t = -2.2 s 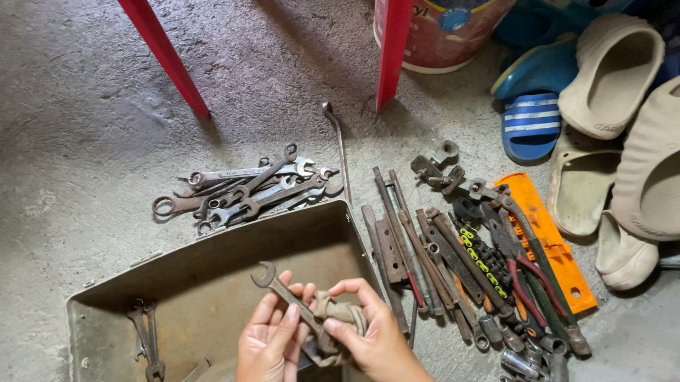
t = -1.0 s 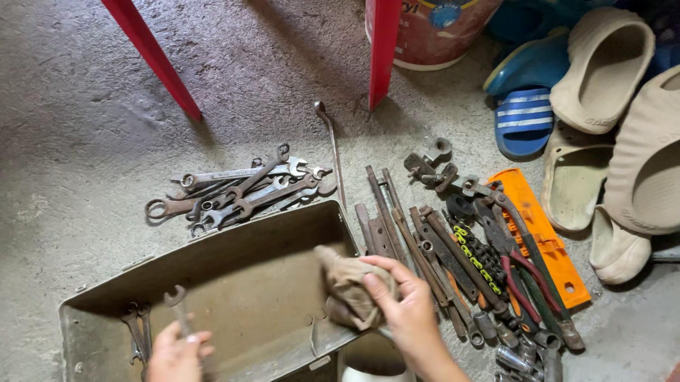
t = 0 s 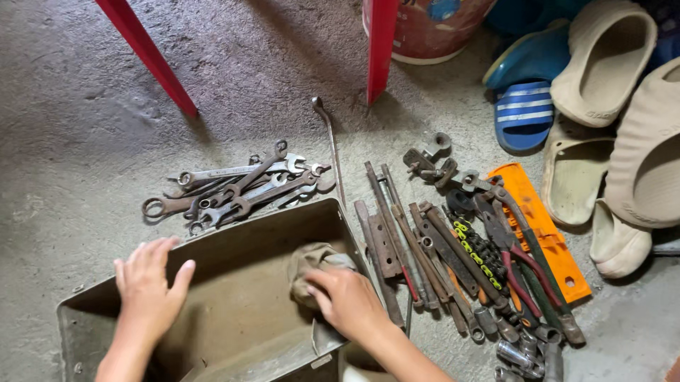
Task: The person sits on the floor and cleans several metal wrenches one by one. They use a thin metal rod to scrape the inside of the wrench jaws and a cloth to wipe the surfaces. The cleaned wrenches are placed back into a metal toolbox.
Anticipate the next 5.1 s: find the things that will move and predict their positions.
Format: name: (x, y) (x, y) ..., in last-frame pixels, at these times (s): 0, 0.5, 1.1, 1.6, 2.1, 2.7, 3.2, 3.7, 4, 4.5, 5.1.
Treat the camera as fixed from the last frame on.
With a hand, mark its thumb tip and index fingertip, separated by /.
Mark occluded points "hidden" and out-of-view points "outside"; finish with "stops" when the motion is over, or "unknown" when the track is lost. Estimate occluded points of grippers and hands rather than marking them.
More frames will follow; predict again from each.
beige cloth rag: (318, 272) (322, 275) (343, 258) (348, 264) stops
dark rusty combination wrench: (256, 172) (256, 172) (261, 170) (270, 265) (318, 306) (286, 297) (268, 293) (268, 300) (274, 304) (262, 301) (283, 298)
thin metal file with red handle: (399, 244) (399, 244) (399, 244) (399, 244) (406, 232) (330, 275) (316, 284) (315, 288) (307, 275) (309, 288) (299, 246)
left hand: (189, 265)/(171, 239) (199, 229)/(193, 214) (251, 198)/(254, 185) (280, 304)/(284, 270) (316, 313)/(327, 295) (276, 309)/(279, 283) (262, 302)/(261, 287) (264, 308)/(263, 291) (267, 309)/(266, 292) (263, 307)/(258, 292) (276, 298)/(275, 280)
right hand: (311, 289)/(308, 278) (320, 293)/(318, 281) (321, 290)/(318, 276) (412, 260)/(410, 255) (413, 275)/(413, 266) (359, 322)/(354, 308) (345, 326)/(340, 323) (343, 329)/(340, 330) (332, 315)/(331, 315) (335, 327)/(337, 333) (307, 289)/(293, 303)

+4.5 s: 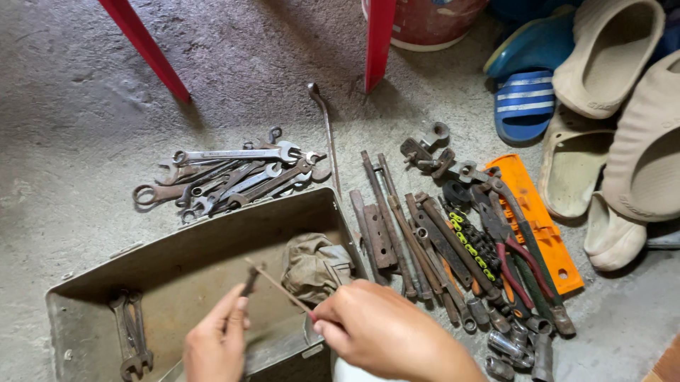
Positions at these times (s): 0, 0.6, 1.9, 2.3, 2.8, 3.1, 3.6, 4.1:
dark rusty combination wrench: (240, 297) (263, 293) (247, 280) (244, 290) (267, 296) (260, 291) (273, 296) (262, 292)
thin metal file with red handle: (282, 289) (275, 242) (271, 254) (271, 256) (288, 251) (288, 262) (283, 242) (262, 245)
left hand: (247, 300)/(243, 284) (261, 291)/(261, 273) (248, 283)/(243, 272) (249, 288)/(251, 270) (270, 294)/(275, 268) (273, 292)/(275, 270) (277, 297)/(281, 273) (268, 296)/(271, 273)
right hand: (317, 324)/(320, 329) (290, 284)/(276, 298) (307, 302)/(311, 307) (309, 302)/(314, 306) (315, 297)/(324, 306) (321, 310)/(333, 319) (308, 301)/(316, 307) (288, 293)/(287, 307)

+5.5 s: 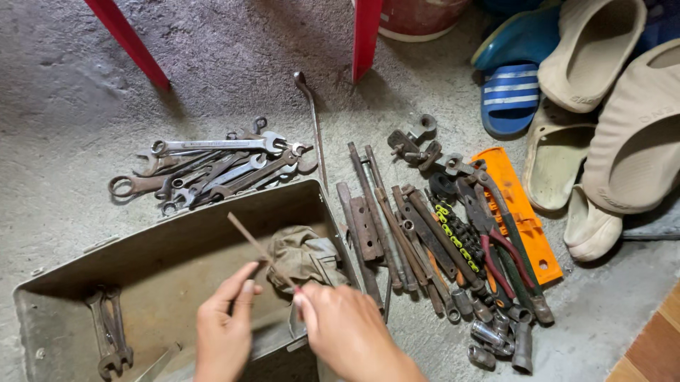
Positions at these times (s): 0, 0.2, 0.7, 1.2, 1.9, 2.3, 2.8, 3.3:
dark rusty combination wrench: (242, 286) (241, 281) (270, 276) (249, 275) (268, 275) (232, 265) (241, 266) (267, 274)
thin metal file with red handle: (262, 251) (258, 256) (282, 232) (261, 244) (274, 213) (251, 240) (252, 228) (252, 224)
left hand: (254, 286)/(256, 265) (246, 286)/(243, 264) (259, 286)/(269, 260) (256, 280)/(260, 258) (265, 276)/(272, 254) (233, 266)/(234, 243) (242, 265)/(247, 239) (260, 283)/(266, 255)
right hand: (301, 295)/(310, 308) (297, 300)/(303, 317) (311, 279)/(311, 303) (296, 284)/(299, 307) (292, 268)/(293, 302) (281, 291)/(287, 315) (300, 267)/(290, 269) (301, 272)/(296, 258)

